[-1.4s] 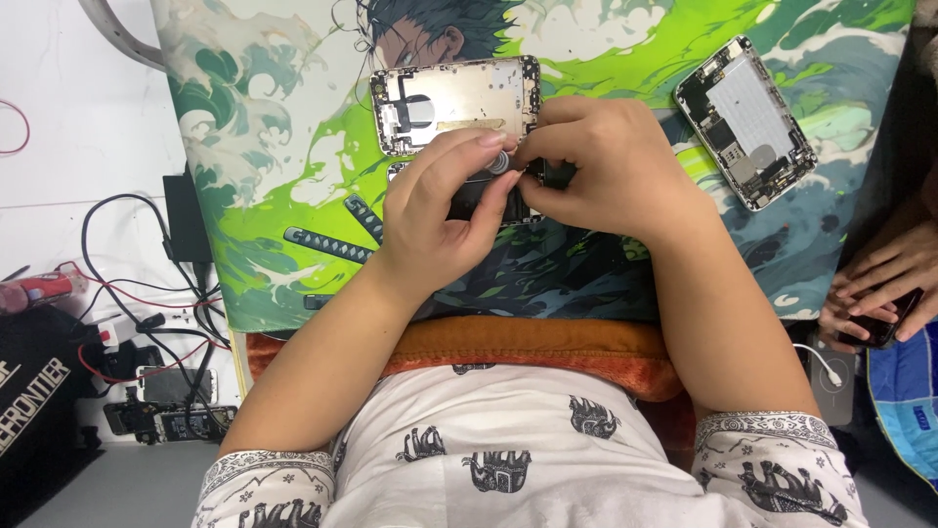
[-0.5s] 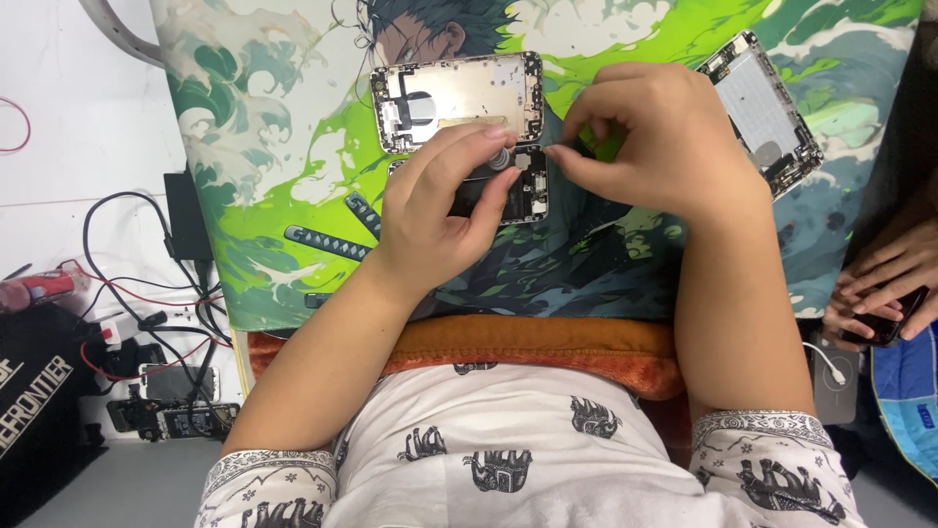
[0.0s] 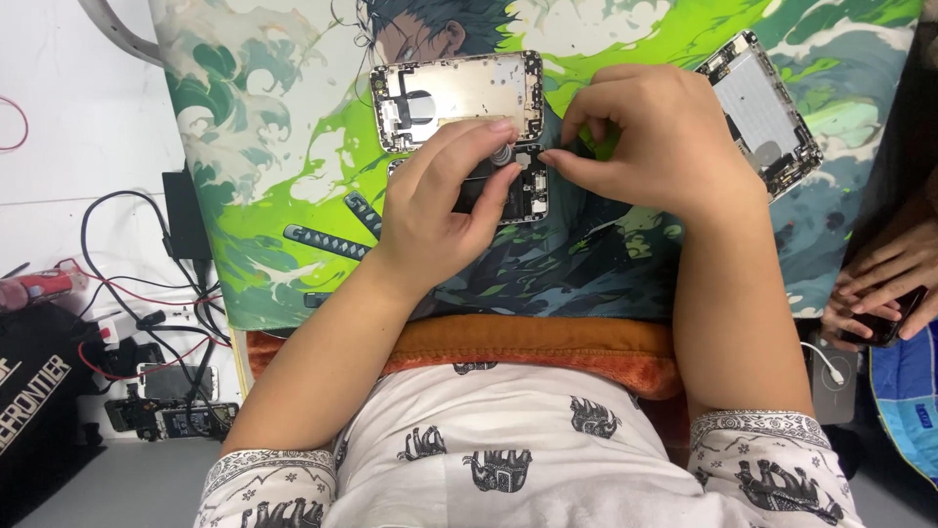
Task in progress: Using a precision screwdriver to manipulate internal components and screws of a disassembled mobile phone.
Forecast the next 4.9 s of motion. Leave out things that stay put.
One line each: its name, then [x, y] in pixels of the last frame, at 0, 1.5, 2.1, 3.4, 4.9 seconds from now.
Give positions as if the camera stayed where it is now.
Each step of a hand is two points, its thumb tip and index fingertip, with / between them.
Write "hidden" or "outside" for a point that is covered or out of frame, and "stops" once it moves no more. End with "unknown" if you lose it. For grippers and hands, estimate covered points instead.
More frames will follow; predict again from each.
gray precision screwdriver: [501, 154] hidden hidden [452, 85] [472, 130]
left hand: [515, 167]/[506, 133] [553, 196]/[540, 210] [519, 181]/[541, 194] [466, 108]/[436, 52] [484, 146]/[469, 101]
right hand: [555, 156]/[570, 147] [550, 155]/[570, 148] [552, 155]/[569, 146] [522, 122]/[524, 123] [536, 152]/[562, 141]

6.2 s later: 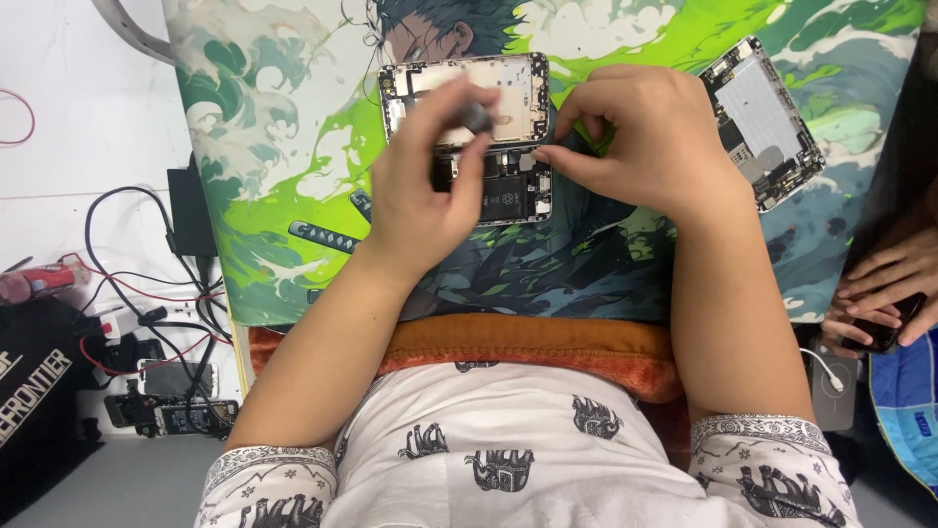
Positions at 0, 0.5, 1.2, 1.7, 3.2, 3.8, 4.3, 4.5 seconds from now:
gray precision screwdriver: [473, 116] [459, 83] [434, 106] [417, 122] [457, 171] [431, 132] [410, 100] [428, 81]
left hand: [486, 137]/[468, 86] [477, 108]/[441, 51] [517, 148]/[531, 124] [436, 141]/[390, 89] [461, 164]/[469, 163] [478, 163]/[457, 173] [436, 120]/[377, 69] [454, 107]/[403, 47]
right hand: [541, 151]/[566, 142] [533, 120]/[543, 123] [535, 138]/[569, 153] [543, 145]/[569, 140] [537, 152]/[566, 142] [539, 151]/[566, 141] [538, 152]/[565, 142] [542, 136]/[565, 136]

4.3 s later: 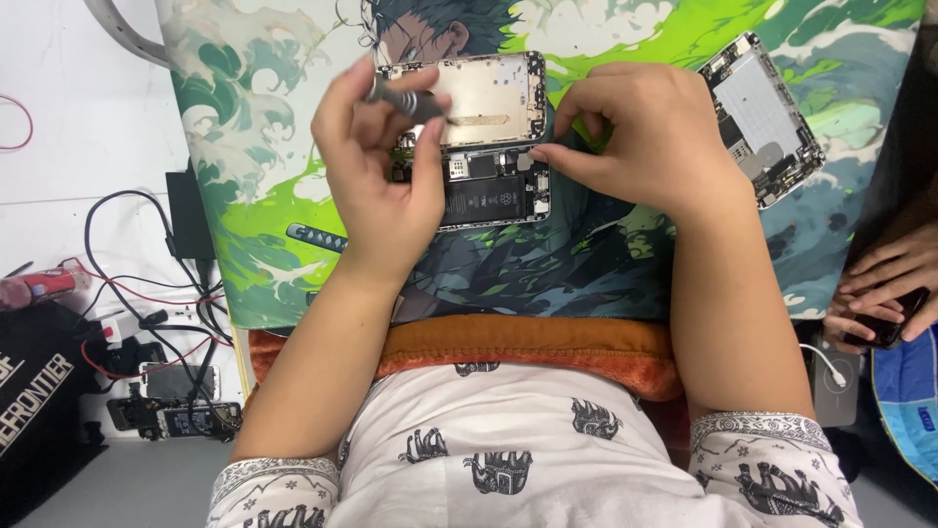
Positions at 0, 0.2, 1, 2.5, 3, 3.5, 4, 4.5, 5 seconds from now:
gray precision screwdriver: [407, 101] [426, 82] [470, 111] [493, 154] [511, 161] [521, 173] hidden hidden hidden
left hand: [435, 121]/[374, 70] [452, 107]/[400, 48] [492, 136]/[453, 84] [518, 176]/[486, 126] [532, 185]/[510, 134] [542, 190]/[529, 149] [533, 192]/[573, 207] [558, 217]/[561, 207] [539, 188]/[561, 166]
right hand: [538, 152]/[564, 142] [541, 136]/[565, 135] [508, 131]/[518, 140] [547, 149]/[577, 136] [546, 150]/[576, 137] [557, 147]/[577, 137] [552, 147]/[574, 135] [559, 143]/[581, 137] [571, 145]/[577, 137]

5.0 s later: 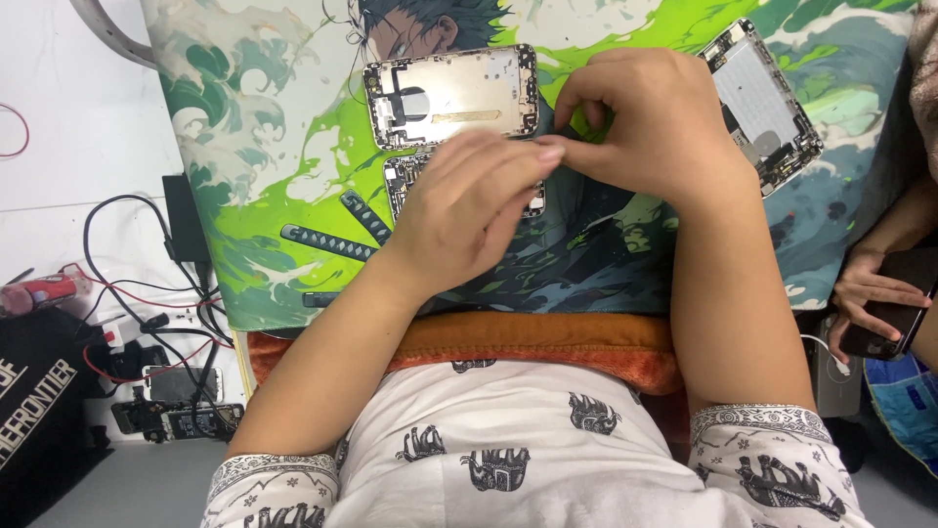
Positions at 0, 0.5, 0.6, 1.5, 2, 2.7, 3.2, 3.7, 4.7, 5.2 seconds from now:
gray precision screwdriver: hidden [438, 126] [441, 129] [469, 153] [411, 118] hidden hidden [408, 140] [417, 133] [421, 135]
left hand: [530, 183]/[550, 161] [462, 147]/[408, 93] [465, 149]/[413, 93] [491, 174]/[438, 132] [435, 134]/[388, 81] [432, 194]/[460, 163] [441, 187]/[451, 153] [435, 157]/[369, 116] [442, 152]/[394, 105] [442, 150]/[399, 108]
right hand: [562, 139]/[569, 130] [526, 206]/[570, 138] [526, 208]/[570, 136] [519, 167]/[526, 164] [529, 152]/[540, 139] [533, 149]/[542, 139] [531, 149]/[540, 139] [486, 147]/[483, 142] [504, 160]/[509, 157] [502, 162]/[509, 156]

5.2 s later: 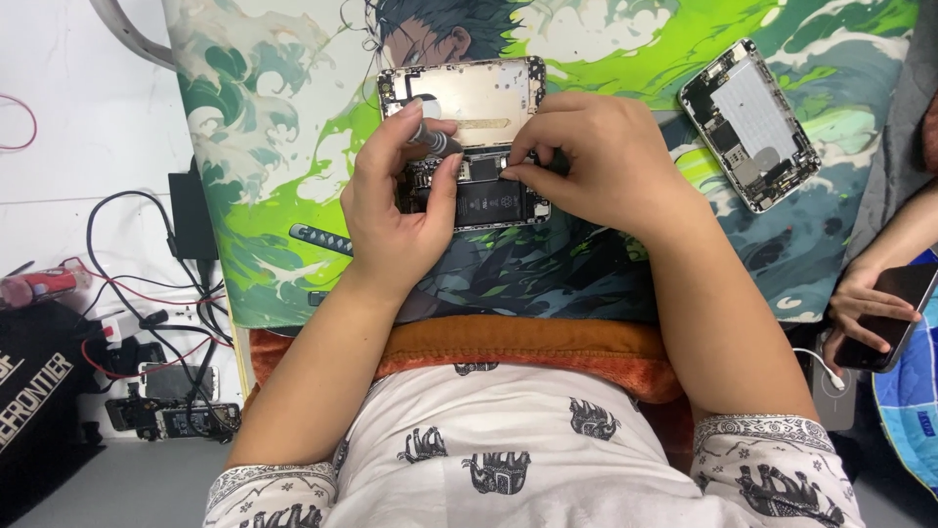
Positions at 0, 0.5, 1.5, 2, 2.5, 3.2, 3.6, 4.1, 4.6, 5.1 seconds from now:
gray precision screwdriver: [435, 141] [433, 140] [437, 142] [433, 140] [432, 140] [429, 141] [446, 152] [463, 135] [473, 142] hidden
left hand: [455, 156]/[416, 114] [451, 157]/[414, 111] [455, 156]/[421, 113] [452, 155]/[416, 113] [452, 155]/[417, 114] [450, 156]/[403, 114] [468, 169]/[420, 132] [481, 155]/[447, 111] [486, 156]/[470, 119] [484, 163]/[498, 149]
right hand: [511, 169]/[518, 163] [513, 169]/[516, 163] [513, 168]/[516, 165] [513, 164]/[521, 163] [514, 164]/[520, 163] [511, 161]/[512, 161] [508, 159]/[511, 158] [536, 158]/[547, 154] stops

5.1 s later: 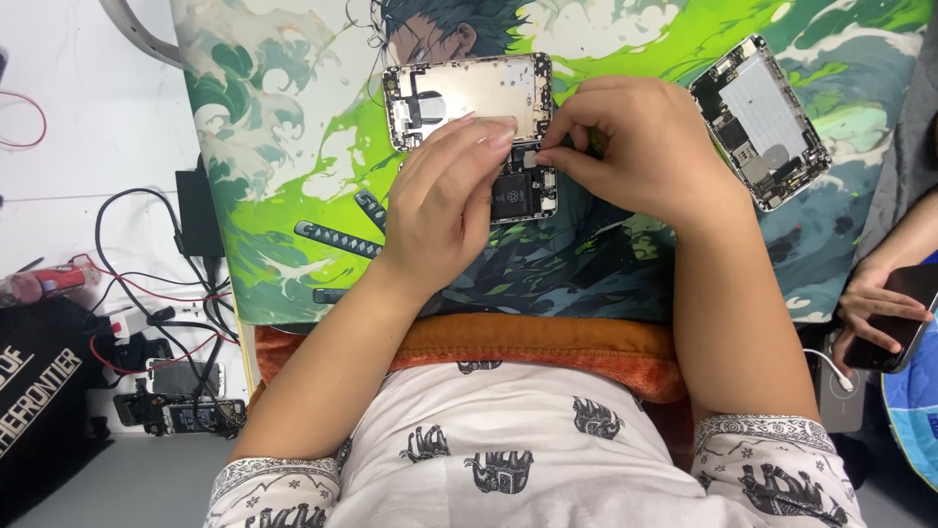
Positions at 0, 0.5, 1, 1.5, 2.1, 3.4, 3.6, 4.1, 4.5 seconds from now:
left hand: [489, 160]/[503, 145] [478, 182]/[510, 148] [492, 177]/[509, 145] [488, 155]/[456, 110] [490, 152]/[473, 111] [490, 151]/[467, 107] [489, 153]/[465, 108] [496, 168]/[465, 124] [481, 169]/[435, 122]
right hand: [540, 156]/[556, 149] [543, 156]/[557, 152] [544, 155]/[557, 150] [542, 144]/[545, 146] [532, 160]/[540, 159] [531, 160]/[542, 159] [533, 159]/[543, 160] [518, 160]/[521, 157] [541, 134]/[542, 135]

